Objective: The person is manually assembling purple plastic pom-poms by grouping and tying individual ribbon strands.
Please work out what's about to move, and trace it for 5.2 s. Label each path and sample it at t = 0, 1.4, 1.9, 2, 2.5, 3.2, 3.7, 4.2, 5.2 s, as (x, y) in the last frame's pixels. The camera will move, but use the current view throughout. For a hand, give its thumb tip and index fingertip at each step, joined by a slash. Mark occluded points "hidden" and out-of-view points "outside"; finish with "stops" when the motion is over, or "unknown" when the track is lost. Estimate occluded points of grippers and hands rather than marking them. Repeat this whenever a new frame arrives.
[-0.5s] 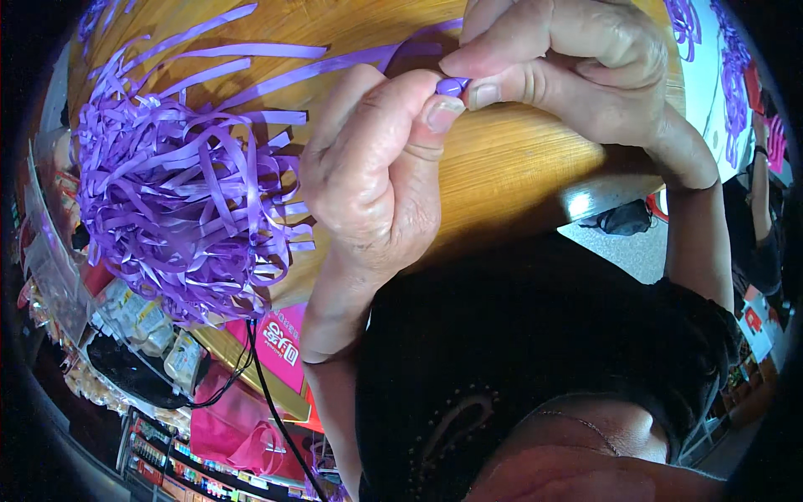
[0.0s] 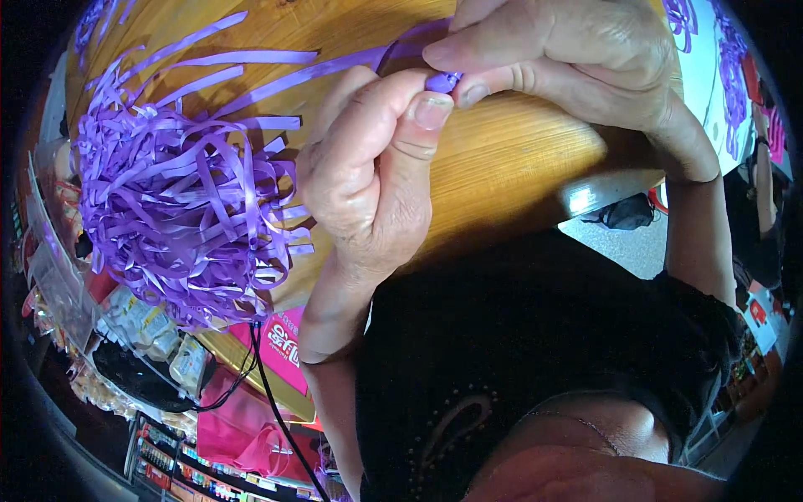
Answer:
right hand: (496, 100)/(460, 55) (474, 93)/(420, 28) (484, 90)/(437, 40) (498, 83)/(443, 25) (509, 92)/(457, 41) (474, 86)/(455, 48) (486, 75)/(447, 33) (479, 83)/(446, 45) (492, 88)/(471, 55)

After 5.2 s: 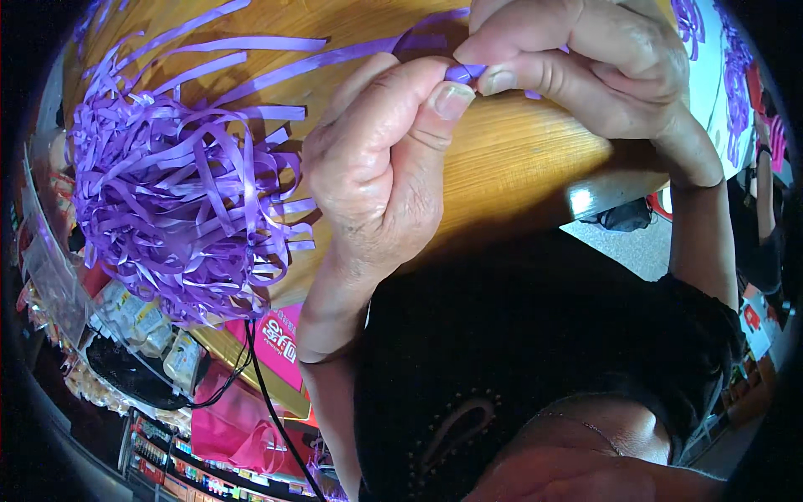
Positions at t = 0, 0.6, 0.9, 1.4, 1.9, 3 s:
knotted purple ribbon: (462, 74) (464, 90) (462, 97) (431, 62) stops
left hand: (464, 88)/(451, 71) (468, 100)/(455, 87) (456, 101)/(444, 93) (459, 66)/(450, 51) (439, 64)/(427, 29) (443, 73)/(421, 50)
right hand: (515, 85)/(494, 50) (490, 125)/(488, 91) (479, 78)/(478, 90) (460, 28)/(452, 91) (490, 52)/(478, 43) (499, 74)/(463, 32)

